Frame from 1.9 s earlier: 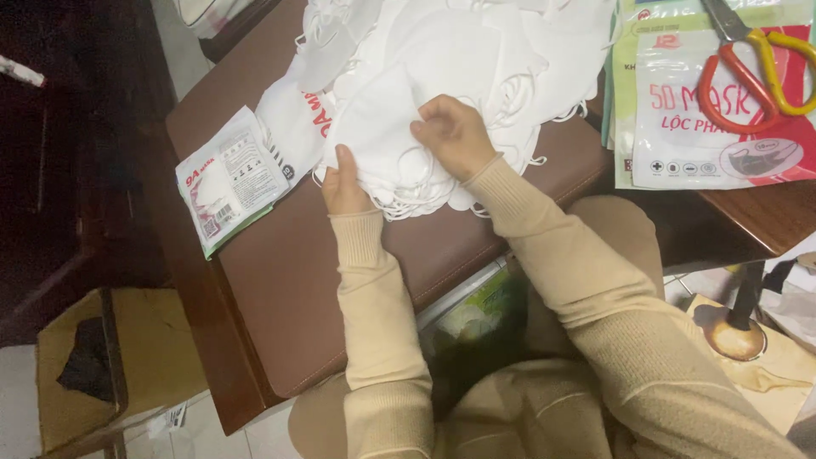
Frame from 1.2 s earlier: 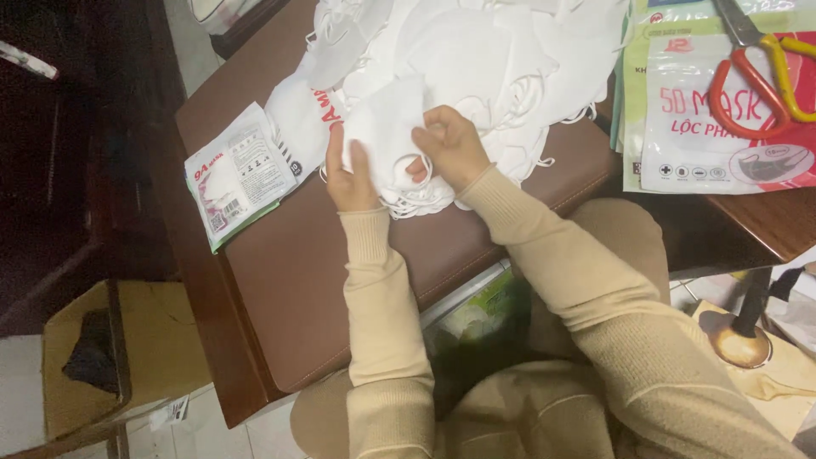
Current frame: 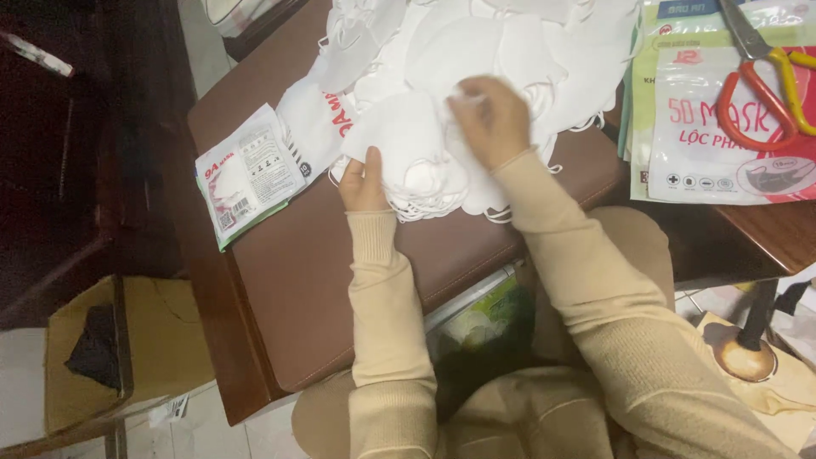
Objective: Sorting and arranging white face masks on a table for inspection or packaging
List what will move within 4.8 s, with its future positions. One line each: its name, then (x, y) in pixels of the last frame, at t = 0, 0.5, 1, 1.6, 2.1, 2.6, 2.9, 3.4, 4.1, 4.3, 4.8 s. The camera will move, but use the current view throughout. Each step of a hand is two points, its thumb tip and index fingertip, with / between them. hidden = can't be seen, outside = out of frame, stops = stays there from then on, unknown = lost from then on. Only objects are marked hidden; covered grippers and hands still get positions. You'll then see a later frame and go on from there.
white face mask: (453, 61) (449, 67) (393, 126) (396, 138) (396, 138) hidden hidden hidden hidden hidden hidden
white face mask: hidden hidden (463, 63) (458, 65) (426, 59) (394, 137) (394, 137) hidden hidden hidden hidden
white face mask: hidden hidden hidden hidden (504, 55) (504, 55) (496, 69) (404, 107) (393, 139) (393, 139) hidden
white face mask: hidden hidden hidden hidden hidden hidden hidden (487, 63) (487, 63) (486, 69) (460, 45)
left hand: (372, 148)/(372, 137) (374, 148)/(371, 136) (339, 142)/(368, 126) (380, 149)/(375, 134) (370, 149)/(375, 137) (368, 148)/(363, 138) (375, 147)/(365, 137) (373, 147)/(365, 139) (379, 152)/(338, 138) (385, 145)/(381, 130) (410, 108)/(414, 100)
right hand: (453, 98)/(458, 88) (487, 85)/(490, 87) (430, 138)/(434, 132) (498, 98)/(499, 93) (470, 89)/(478, 89) (483, 88)/(487, 81) (520, 79)/(542, 45) (450, 108)/(463, 84) (491, 85)/(529, 38) (519, 77)/(531, 45) (501, 62)/(513, 55)

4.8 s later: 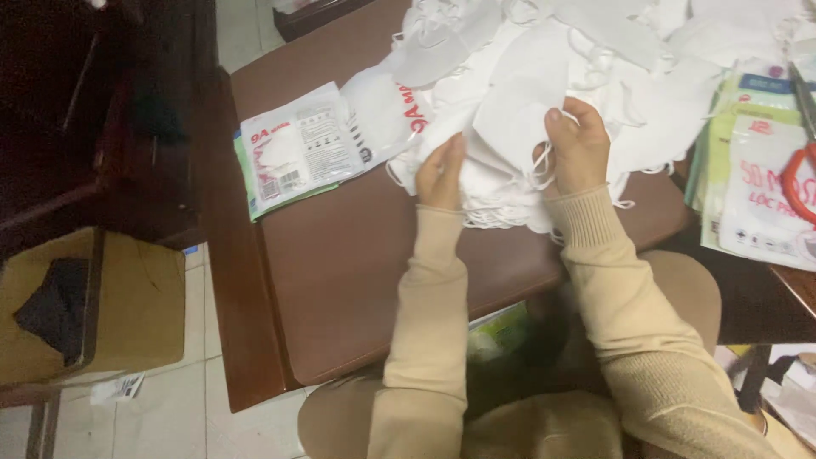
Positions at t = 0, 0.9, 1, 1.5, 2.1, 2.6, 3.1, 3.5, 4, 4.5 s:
white face mask: (523, 96) (543, 72) (528, 79) (431, 156) (440, 163) hidden hidden hidden hidden hidden
white face mask: hidden hidden hidden (485, 68) (510, 76) (451, 150) (445, 165) (445, 165) hidden hidden
white face mask: hidden hidden hidden hidden hidden (483, 78) (484, 85) (465, 113) (444, 166) (444, 166)
left hand: (458, 142)/(459, 133) (471, 136)/(477, 141) (457, 137)/(470, 143) (422, 171)/(352, 164) (420, 178)/(416, 167) (414, 174)/(417, 167) (424, 178)/(388, 158) (417, 172)/(417, 166) stops
right hand: (550, 111)/(561, 106) (566, 75)/(570, 73) (554, 81)/(562, 83) (483, 137)/(481, 145) (519, 105)/(529, 91) (445, 183)/(453, 187) (502, 129)/(498, 101) (491, 131)/(494, 130) (503, 128)/(509, 103) (529, 115)/(523, 109)

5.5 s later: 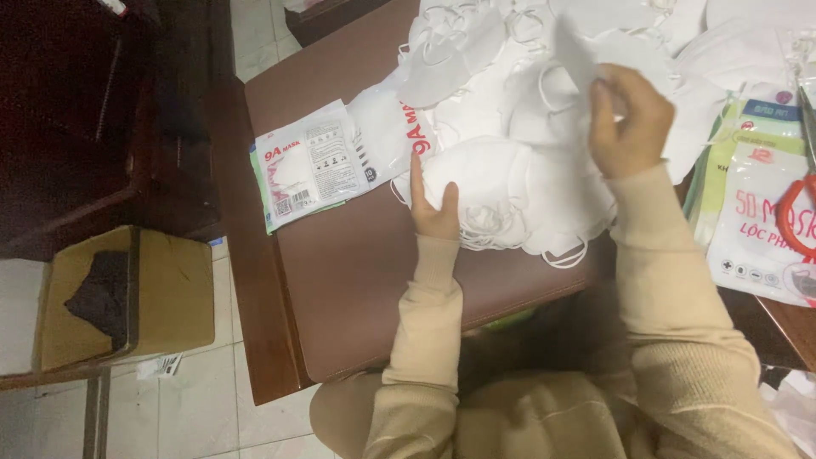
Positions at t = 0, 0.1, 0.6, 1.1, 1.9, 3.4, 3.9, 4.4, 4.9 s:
white face mask: (580, 66) (567, 79) (480, 174) (480, 174) hidden hidden hidden hidden hidden
white face mask: hidden hidden (554, 108) (545, 124) (480, 177) hidden hidden hidden hidden
thick stack of white masks: (492, 221) (492, 221) (492, 221) (492, 221) (492, 221) (492, 221) (493, 180) (526, 134) (566, 104)
small stack of white masks: hidden hidden hidden hidden hidden (464, 179) (427, 179) (435, 182) (431, 175)
left hand: (450, 186)/(412, 155) (450, 185)/(443, 164) (455, 184)/(442, 174) (455, 185)/(452, 174) (456, 182)/(452, 174) (426, 179)/(430, 178) (406, 183)/(418, 168) (407, 183)/(419, 157) (398, 184)/(408, 164)
right hand: (603, 85)/(594, 70) (602, 88)/(597, 80) (525, 143)/(528, 128) (560, 129)/(554, 122) (560, 124)/(571, 103) (539, 162)/(555, 146) (479, 213)/(526, 138) (530, 149)/(583, 80) (590, 101)/(620, 58)

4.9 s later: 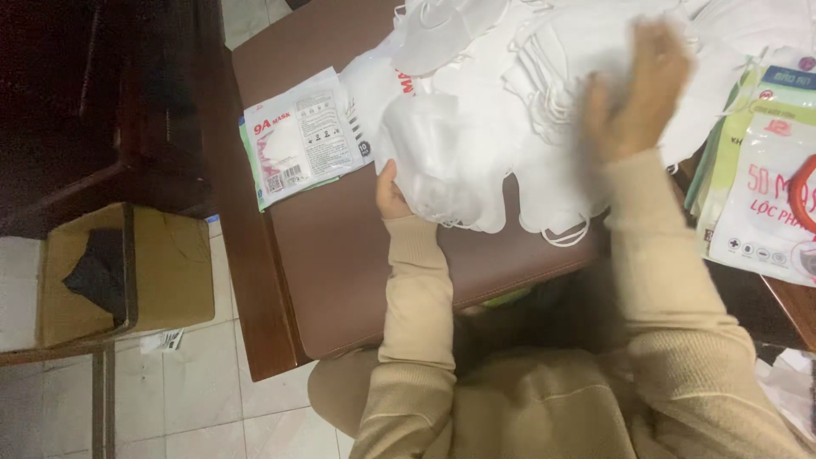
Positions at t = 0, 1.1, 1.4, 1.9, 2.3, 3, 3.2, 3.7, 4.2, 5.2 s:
thick stack of white masks: (576, 74) (598, 64) stops
small stack of white masks: (427, 153) (458, 158) (465, 160) (473, 183) (464, 168) (464, 171) (464, 171) (464, 171) (464, 171) (404, 163)
white face mask: hidden (594, 61) (543, 137) (468, 158) (461, 158) (461, 158) hidden hidden hidden hidden
white face mask: hidden hidden hidden (576, 67) (572, 72) (563, 81) (487, 143) (467, 160) (467, 160) hidden
white face mask: hidden hidden hidden hidden hidden hidden (584, 54) (566, 75) (553, 105) hidden
left hand: (394, 162)/(405, 141) (438, 155)/(436, 149) (447, 157)/(438, 145) (461, 160)/(433, 141) (431, 161)/(423, 146) (424, 165)/(427, 147) (406, 150)/(433, 141) (442, 163)/(436, 145) (432, 163)/(435, 150) (379, 153)/(396, 138)
right hand: (601, 72)/(637, 23) (641, 70)/(636, 20) (556, 117)/(570, 95) (473, 161)/(485, 125) (579, 79)/(636, 23) (610, 47)/(615, 50) (532, 106)/(535, 96) (586, 81)/(636, 31) (568, 80)/(606, 39) (497, 156)/(520, 116)

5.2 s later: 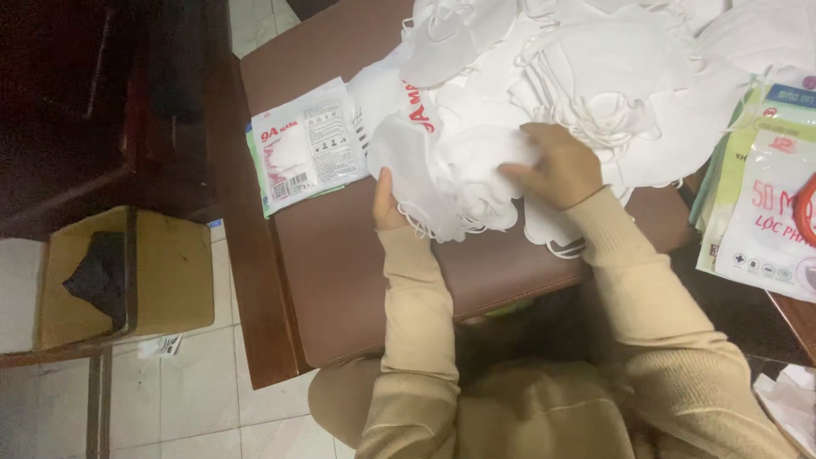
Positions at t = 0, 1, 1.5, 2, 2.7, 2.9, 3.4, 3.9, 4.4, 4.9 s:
small stack of white masks: (411, 172) (431, 171) (414, 168) (411, 167) (409, 169) (409, 167) (411, 164) (426, 172) (405, 164) (432, 186)
white face mask: (485, 159) (462, 147) (415, 152) hidden hidden hidden hidden hidden hidden hidden
white face mask: hidden hidden (476, 154) (494, 101) (407, 150) (406, 149) hidden hidden hidden hidden
white face mask: hidden hidden hidden hidden (481, 146) (479, 145) (499, 115) (410, 155) hidden hidden
white face mask: hidden hidden hidden hidden hidden hidden hidden (473, 161) (465, 163) (457, 136)
left hand: (384, 161)/(401, 147) (430, 166)/(413, 147) (380, 164)/(379, 160) (386, 168)/(379, 154) (373, 159)/(372, 157) (376, 156)/(374, 154) (394, 168)/(389, 153) (382, 159)/(382, 159) (355, 166)/(358, 157) (389, 152)/(389, 142)
right hand: (500, 167)/(523, 128) (505, 123)/(508, 113) (478, 169)/(486, 140) (536, 100)/(547, 102) (491, 156)/(501, 126) (495, 154)/(502, 140) (520, 111)/(533, 100) (487, 117)/(488, 111) (482, 129)/(490, 125) (494, 111)/(502, 102)

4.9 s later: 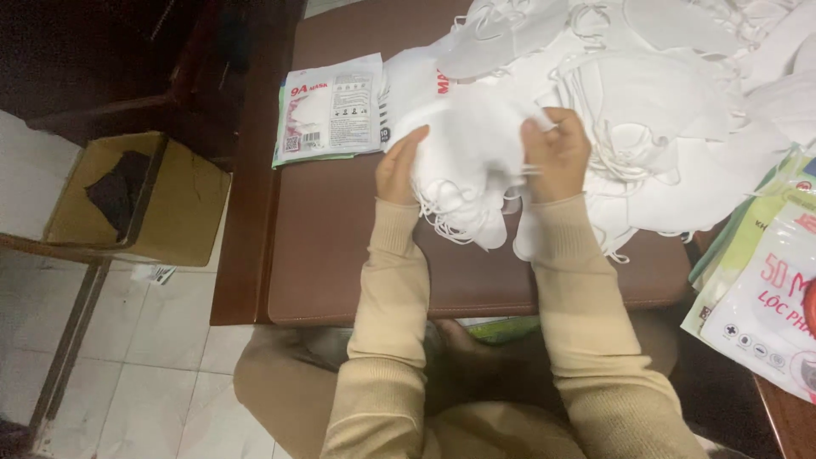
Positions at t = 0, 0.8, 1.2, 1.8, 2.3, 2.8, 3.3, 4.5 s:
small stack of white masks: (440, 166) (411, 135) (425, 146) (444, 167) (413, 136) (426, 141) (450, 167) (433, 151)
white face mask: (482, 134) (412, 126) hidden hidden hidden hidden hidden hidden
white face mask: hidden (490, 173) (512, 115) (457, 146) (416, 126) (427, 131) hidden hidden
white face mask: hidden hidden hidden hidden (492, 184) (533, 133) (491, 149) (439, 142)
left hand: (414, 133)/(418, 125) (383, 127)/(386, 124) (397, 142)/(393, 139) (385, 130)/(422, 134) (378, 128)/(378, 130) (398, 138)/(396, 130) (433, 143)/(432, 137) (400, 138)/(394, 134)
right hand: (526, 120)/(537, 114) (500, 152)/(506, 144) (559, 107)/(570, 112) (511, 117)/(520, 119) (500, 173)/(512, 151) (579, 102)/(582, 98) (536, 115)/(540, 112) (537, 113)/(530, 109)

